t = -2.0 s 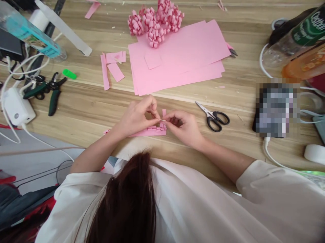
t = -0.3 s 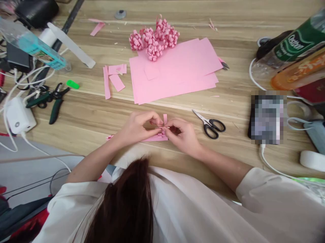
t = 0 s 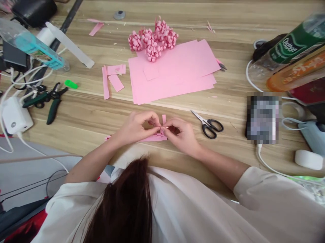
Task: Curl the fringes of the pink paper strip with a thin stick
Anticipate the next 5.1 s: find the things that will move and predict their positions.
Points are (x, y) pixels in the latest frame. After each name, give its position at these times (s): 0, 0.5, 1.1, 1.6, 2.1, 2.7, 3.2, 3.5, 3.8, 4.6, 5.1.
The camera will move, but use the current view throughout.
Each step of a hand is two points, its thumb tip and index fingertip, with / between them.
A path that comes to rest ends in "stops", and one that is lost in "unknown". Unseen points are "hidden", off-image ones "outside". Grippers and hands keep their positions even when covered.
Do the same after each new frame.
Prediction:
fringed pink paper strip: (147, 138) (145, 139) (138, 142) (143, 140) (143, 138) (143, 138) (135, 134) (131, 134) (132, 135) (145, 128) (147, 128)
short thin wooden toothpick: (166, 127) (164, 127) (165, 130) (166, 128) (164, 127) (162, 128) (161, 127) (158, 129) (158, 129) (164, 121) (163, 121)
left hand: (160, 128)/(157, 127) (160, 129)/(154, 128) (162, 132)/(154, 123) (162, 133)/(157, 126) (163, 134)/(157, 126) (160, 131)/(156, 125) (162, 133)/(150, 123) (162, 136)/(151, 124) (163, 136)/(156, 126) (159, 129)/(156, 122) (160, 128)/(158, 126)
right hand: (162, 128)/(162, 133) (161, 128)/(161, 133) (162, 131)/(162, 134) (164, 129)/(162, 131) (163, 128)/(160, 131) (163, 126)/(163, 130) (162, 124)/(162, 131) (160, 127)/(159, 134) (159, 127)/(158, 134) (166, 117)/(165, 126) (166, 117)/(165, 125)

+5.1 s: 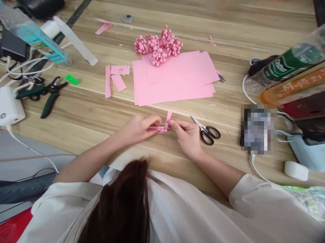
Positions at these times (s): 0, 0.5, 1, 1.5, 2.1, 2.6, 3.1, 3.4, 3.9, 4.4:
fringed pink paper strip: (148, 129) (129, 120) (128, 123) (128, 123) (127, 123) (128, 123) stops
left hand: (161, 130)/(159, 128) (165, 132)/(166, 120) (161, 128)/(164, 129) (160, 126)/(163, 128) (160, 123)/(162, 124) (165, 129)/(163, 130) stops
right hand: (168, 120)/(166, 127) (163, 126)/(160, 131) (157, 133)/(154, 138) (164, 126)/(161, 131) (166, 125)/(162, 127) (165, 126)/(165, 130) (165, 126)/(165, 132) (164, 126)/(164, 132) stops

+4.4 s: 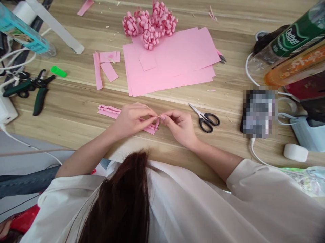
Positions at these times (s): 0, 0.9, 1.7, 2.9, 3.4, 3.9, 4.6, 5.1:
fringed pink paper strip: (123, 116) (123, 118) (122, 120) (121, 120) (120, 120) (120, 121) (120, 123) (118, 123)
left hand: (158, 118)/(157, 122) (155, 123)/(145, 125) (156, 121)/(144, 120) (157, 122)/(144, 117) (157, 121)/(152, 119) (157, 124)/(151, 117) (158, 125)/(157, 117) (157, 123)/(157, 121)
right hand: (159, 116)/(158, 122) (159, 122)/(158, 125) (158, 121)/(158, 124) stops

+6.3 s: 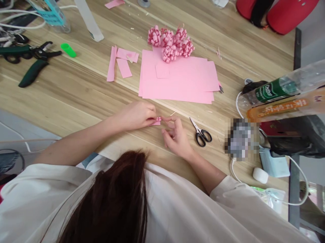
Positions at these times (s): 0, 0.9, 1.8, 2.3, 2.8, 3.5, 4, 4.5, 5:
fringed pink paper strip: (154, 122) (155, 122) (156, 121) (156, 121) (156, 121) (154, 121) (130, 125) (122, 120) (73, 123)
left hand: (159, 121)/(154, 121) (160, 121)/(156, 121) (160, 121)/(157, 121) (160, 121)/(159, 120) (160, 122)/(159, 120) (161, 119)/(160, 116) (109, 118)/(108, 116) (112, 135)/(112, 138) outside

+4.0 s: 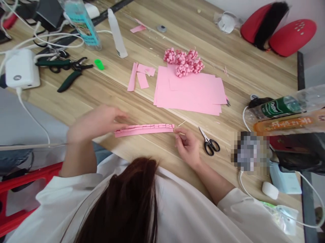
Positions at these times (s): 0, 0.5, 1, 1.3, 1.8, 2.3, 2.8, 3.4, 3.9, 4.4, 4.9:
fringed pink paper strip: (145, 130) (142, 125) (108, 124) stops
pale wooden stick: hidden hidden hidden hidden hidden (154, 80) (147, 74) (144, 72) (152, 71) (149, 70) (150, 70)
left hand: (129, 122)/(127, 120) (132, 137)/(130, 140) outside (110, 141)/(119, 130) (112, 147)/(121, 128) (106, 120)/(110, 107) (113, 74)/(120, 73) (139, 73)/(140, 64) (139, 71)/(141, 65) stops
right hand: (176, 136)/(174, 133) (176, 138)/(171, 136) (174, 131)/(171, 129) (177, 129)/(175, 126) (148, 133)/(147, 124) (153, 82)/(150, 84) (147, 80)/(145, 76) (146, 76)/(147, 74) (149, 71)/(153, 68) (154, 71)/(152, 72) (154, 70)/(152, 71)

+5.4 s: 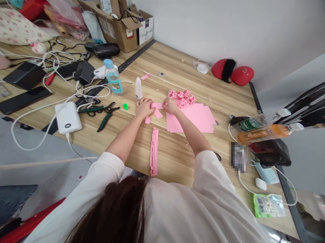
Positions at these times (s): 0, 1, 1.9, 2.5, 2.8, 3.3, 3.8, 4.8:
fringed pink paper strip: (154, 152) (154, 152) (154, 152) (154, 151) (152, 154) (152, 143) (158, 133) (156, 133)
pale wooden stick: (161, 105) (161, 105) (165, 114) (168, 122) (163, 124) (166, 123) (161, 123) (161, 124)
left hand: (155, 108)/(155, 103) (155, 108)/(155, 103) (146, 109)/(147, 104) (155, 133)/(154, 130) (156, 131)/(154, 126) (158, 127)/(156, 127) (157, 121)/(156, 122) (158, 123)/(155, 122)
right hand: (164, 105)/(163, 106) (164, 104)/(163, 105) (170, 74)/(170, 85) (169, 123)/(170, 128) (165, 124)/(166, 128) (168, 122)/(167, 127) (162, 122)/(164, 125) (162, 125)/(164, 127)

